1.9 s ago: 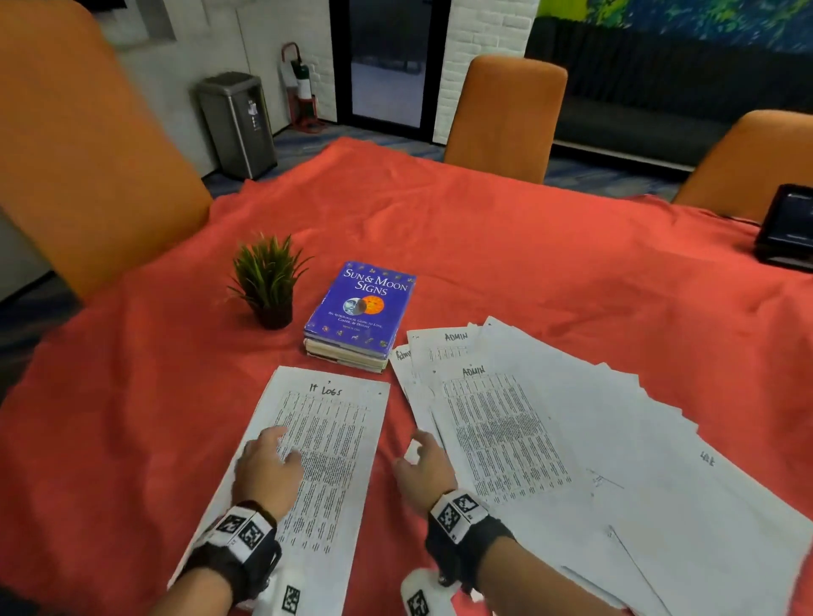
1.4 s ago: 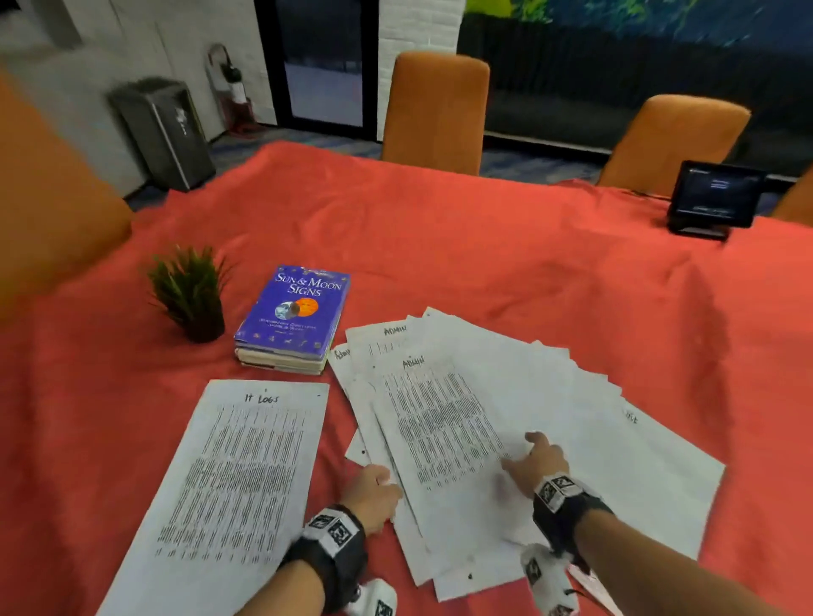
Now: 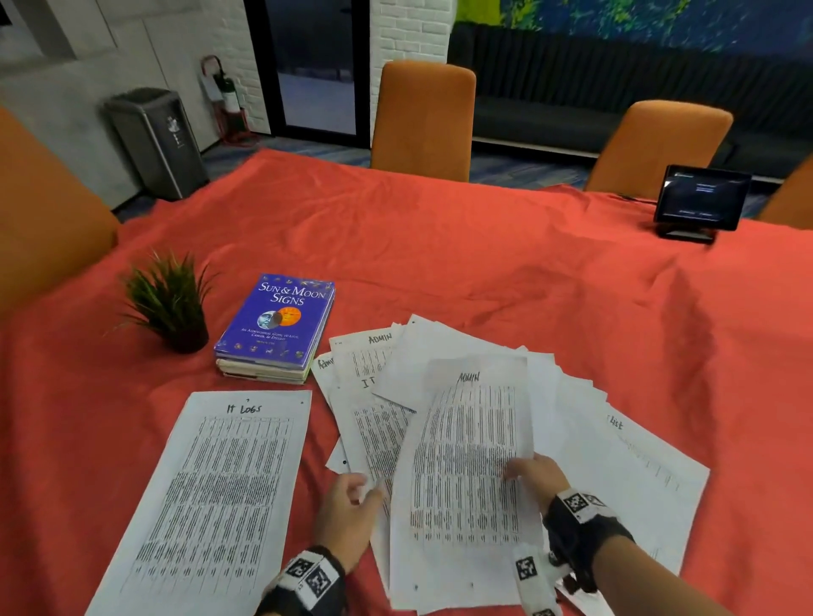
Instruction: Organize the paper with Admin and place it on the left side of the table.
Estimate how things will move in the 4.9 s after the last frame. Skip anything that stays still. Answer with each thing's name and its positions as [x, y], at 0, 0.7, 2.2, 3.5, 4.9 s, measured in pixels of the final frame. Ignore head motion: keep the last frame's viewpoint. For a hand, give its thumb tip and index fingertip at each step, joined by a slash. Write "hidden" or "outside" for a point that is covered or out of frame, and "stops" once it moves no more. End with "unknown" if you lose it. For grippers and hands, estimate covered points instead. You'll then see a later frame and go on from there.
printed sheet headed ADMIN: [465, 470] [448, 479] [368, 498] [374, 494] hidden
printed sheet headed IT: [379, 445] [362, 476] hidden hidden hidden
printed sheet with faint Task List heading: [429, 351] [429, 351] [474, 380] [442, 344] [405, 481]
left hand: [383, 493]/[372, 487] [337, 506]/[340, 502] [317, 532]/[317, 519] [318, 533]/[323, 521] [350, 498]/[347, 478]
right hand: [506, 475]/[501, 474] [495, 469]/[487, 469] [496, 445]/[538, 450] [484, 404]/[457, 377] [465, 439]/[483, 414]

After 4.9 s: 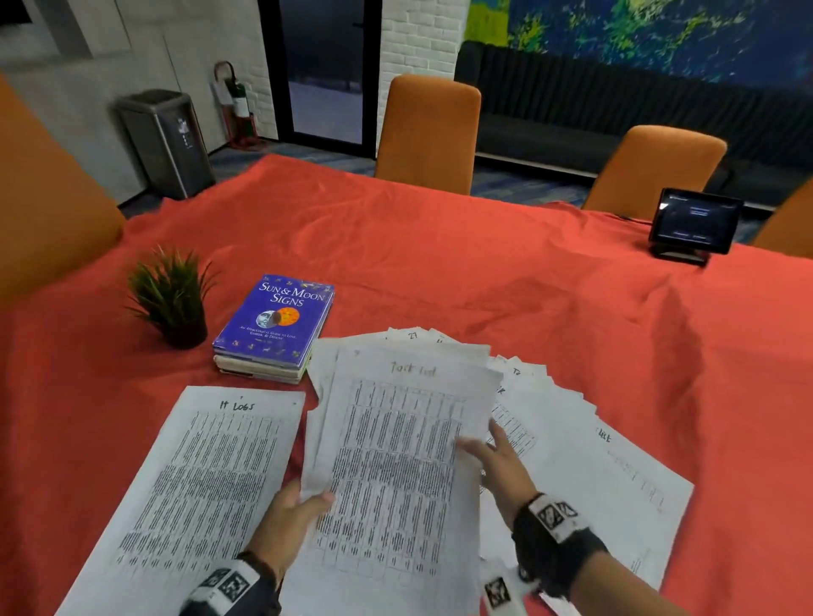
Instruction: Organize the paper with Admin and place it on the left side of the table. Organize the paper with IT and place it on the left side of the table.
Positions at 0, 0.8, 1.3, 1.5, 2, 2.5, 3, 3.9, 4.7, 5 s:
printed sheet with faint Task List heading: [394, 480] [417, 427] [418, 413] [401, 428] [362, 406] [208, 500] [217, 495] [197, 493] stops
printed sheet headed ADMIN 27: [372, 348] [372, 348] [372, 348] [372, 348] [372, 348] [372, 348] [372, 348] [372, 348] [452, 462] [420, 484]
left hand: [338, 495]/[337, 476] [359, 429]/[354, 395] [348, 415]/[354, 397] [337, 422]/[331, 396] [294, 419]/[300, 406] [132, 487]/[141, 475] [139, 478]/[149, 471] [327, 460]/[324, 457] [360, 489]/[346, 491] [339, 526]/[337, 521]
right hand: [454, 442]/[474, 420] [477, 430]/[473, 406] [486, 417]/[479, 405] [471, 431]/[459, 415] [422, 422]/[418, 415] [259, 482]/[284, 448] [260, 482]/[282, 449] [437, 456]/[462, 436] [442, 561]/[435, 559] [453, 522]/[460, 528]

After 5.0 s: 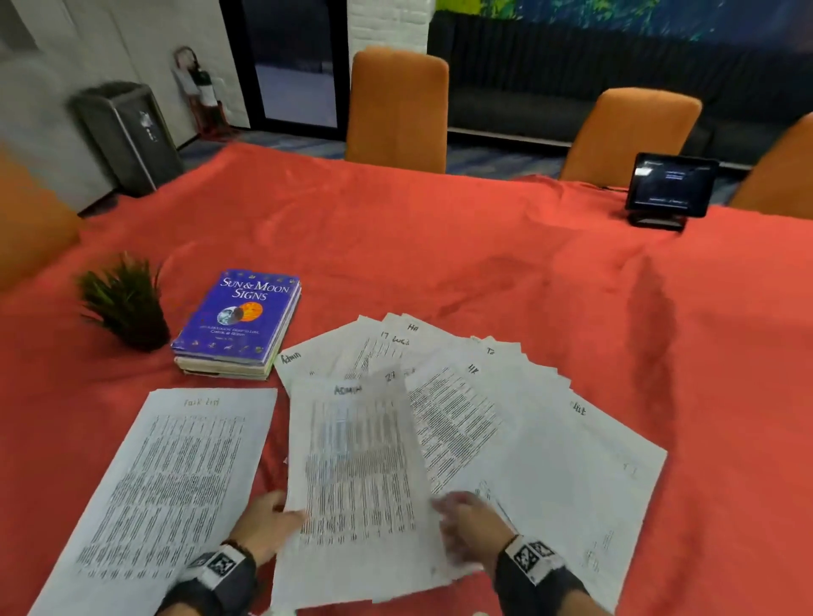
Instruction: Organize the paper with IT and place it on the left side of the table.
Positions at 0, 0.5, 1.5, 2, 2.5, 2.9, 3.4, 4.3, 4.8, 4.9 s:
printed sheet headed ADMIN 27: [356, 480] [353, 492] [354, 490] [356, 508] [358, 508] [356, 509] [360, 508] hidden hidden hidden
printed sheet headed HR: [457, 425] [457, 422] [433, 487] hidden hidden hidden hidden hidden hidden hidden
printed sheet with bold I.T heading: [546, 451] [546, 451] [546, 451] [546, 451] [529, 449] [532, 457] [530, 455] [377, 488] [375, 459] [381, 439]
left hand: [309, 520]/[308, 515] [289, 535]/[302, 517] [287, 523]/[299, 499] [298, 527]/[303, 509] [300, 526]/[306, 512] [301, 530]/[308, 511] [305, 524]/[309, 506] [309, 489]/[314, 496] [312, 496]/[318, 480] [315, 472]/[316, 447]
right hand: [422, 508]/[432, 512] [448, 465]/[469, 464] [427, 500]/[415, 504] [460, 465]/[476, 455] [572, 486]/[626, 454] [572, 486]/[627, 462] [584, 451]/[596, 434] [337, 614]/[317, 586] [432, 434]/[463, 407] [435, 418]/[433, 399]

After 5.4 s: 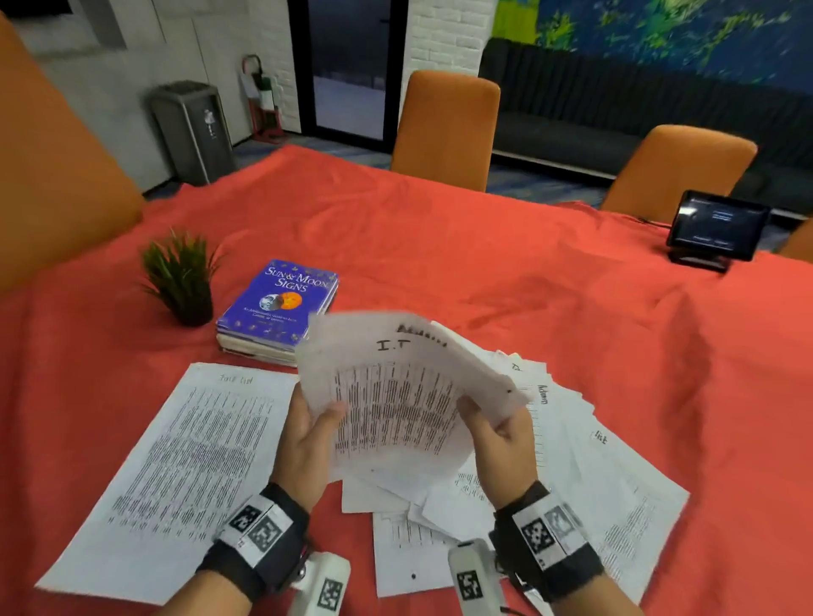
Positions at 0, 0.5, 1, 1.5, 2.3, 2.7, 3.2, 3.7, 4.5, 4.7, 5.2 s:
printed sheet with bold I.T heading: [400, 406] [406, 403] [377, 392] [216, 502] [218, 473] [215, 473] [200, 466] stops
printed table sheet headed Admin: [533, 406] [533, 406] [533, 406] [533, 406] [533, 406] [533, 406] [533, 406] [533, 406] [499, 373] [501, 374] [431, 424]
printed sheet headed IT Logs: [397, 363] [397, 363] [397, 363] [397, 363] [397, 363] [397, 363] [397, 363] [397, 363] [375, 395] [376, 395] [356, 427]
left hand: [345, 402]/[335, 369] [340, 405]/[336, 368] [303, 401]/[309, 400] [139, 494]/[159, 480] [135, 449]/[138, 433] [127, 468]/[129, 434] [286, 431]/[295, 425] [379, 449]/[374, 439] [332, 450]/[323, 432] [332, 445]/[334, 443] [280, 537]/[303, 518]
right hand: [464, 395]/[463, 378] [475, 394]/[468, 378] [435, 398]/[429, 380] [253, 477]/[263, 478] [265, 450]/[283, 429] [240, 468]/[276, 430] [382, 462]/[394, 436] [545, 471]/[578, 472] [536, 463]/[547, 475] [563, 448]/[558, 445] [513, 439]/[504, 434]

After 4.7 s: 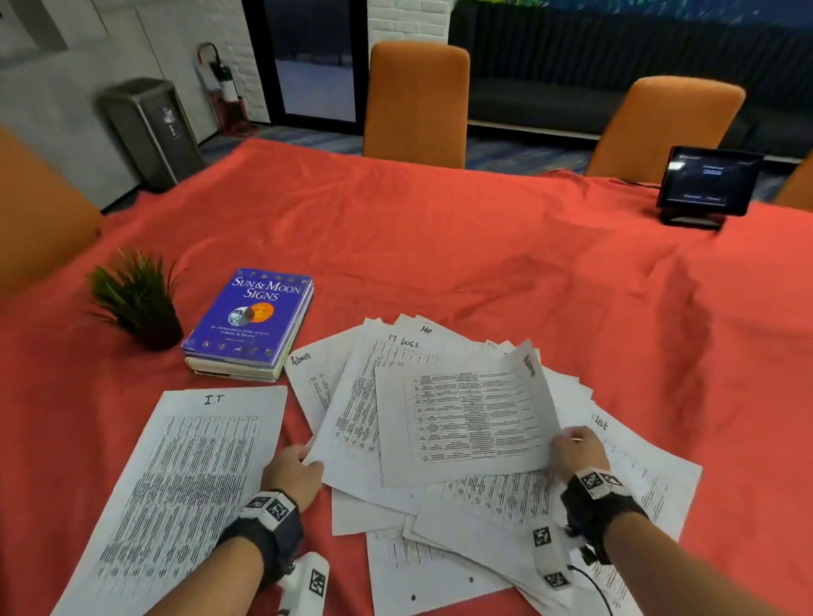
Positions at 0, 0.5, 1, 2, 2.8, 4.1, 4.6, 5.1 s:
printed table sheet headed Admin: [470, 417] [414, 493] [378, 515] [374, 496] [342, 473] [338, 479] hidden hidden
printed sheet headed IT Logs: [356, 413] [340, 451] [324, 467] hidden hidden hidden hidden hidden
printed sheet with small I.T heading: hidden [504, 414] [504, 414] [504, 414] [495, 465] [436, 422] [337, 483] [329, 404]
left hand: [318, 466]/[321, 462] [270, 572]/[294, 547] [299, 537]/[301, 525] [322, 514]/[322, 501] [288, 500]/[284, 492] [285, 503]/[295, 490] [316, 518]/[319, 503] [275, 445]/[279, 428]
right hand: [563, 442]/[557, 438] [509, 438]/[500, 432] [453, 443]/[456, 439] [515, 465]/[574, 464] [522, 490]/[570, 482] [502, 436]/[496, 435] [402, 479]/[408, 471] [406, 373]/[404, 361]

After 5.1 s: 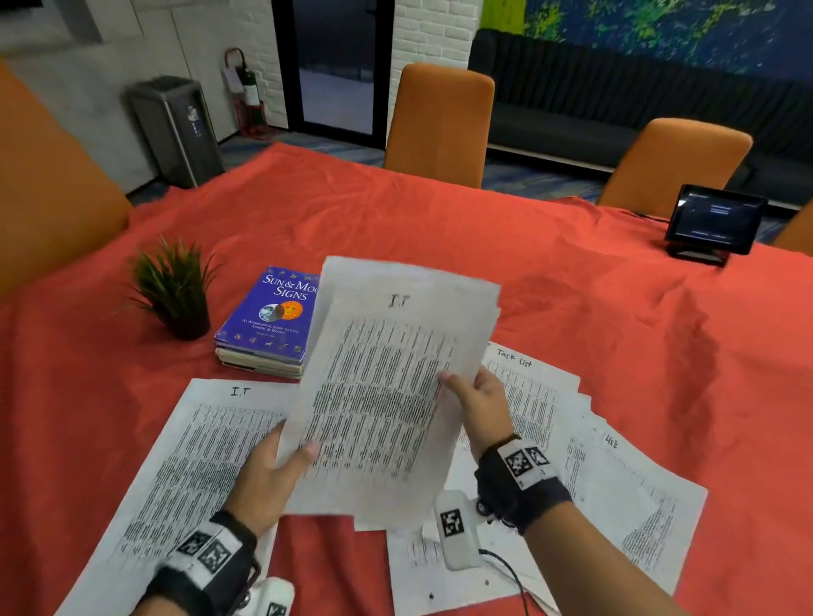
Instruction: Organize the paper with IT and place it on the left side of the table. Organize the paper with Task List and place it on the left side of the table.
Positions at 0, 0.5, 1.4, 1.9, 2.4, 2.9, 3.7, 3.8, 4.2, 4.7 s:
printed sheet with small I.T heading: [385, 396] [370, 411] [257, 483] [196, 496] [206, 491] [200, 497] [210, 485] stops
printed sheet with bold Task List heading: [531, 406] [531, 406] [531, 406] [531, 406] [531, 406] [531, 406] [531, 406] [531, 406] [531, 406] [505, 430]
left hand: [317, 435]/[319, 420] [304, 425]/[306, 399] [183, 470]/[195, 465] [117, 490]/[129, 488] [120, 485]/[125, 473] [111, 527]/[123, 490] [139, 511]/[142, 476] [177, 491]/[184, 462] [346, 440]/[343, 424] [357, 443]/[348, 418]
right hand: [442, 376]/[440, 365] [427, 407]/[420, 388] [321, 469]/[321, 461] [273, 481]/[265, 478] [283, 472]/[299, 450] [262, 489]/[287, 445] [294, 470]/[313, 441] [321, 466]/[332, 442] [520, 483]/[565, 482] [544, 499]/[559, 488]

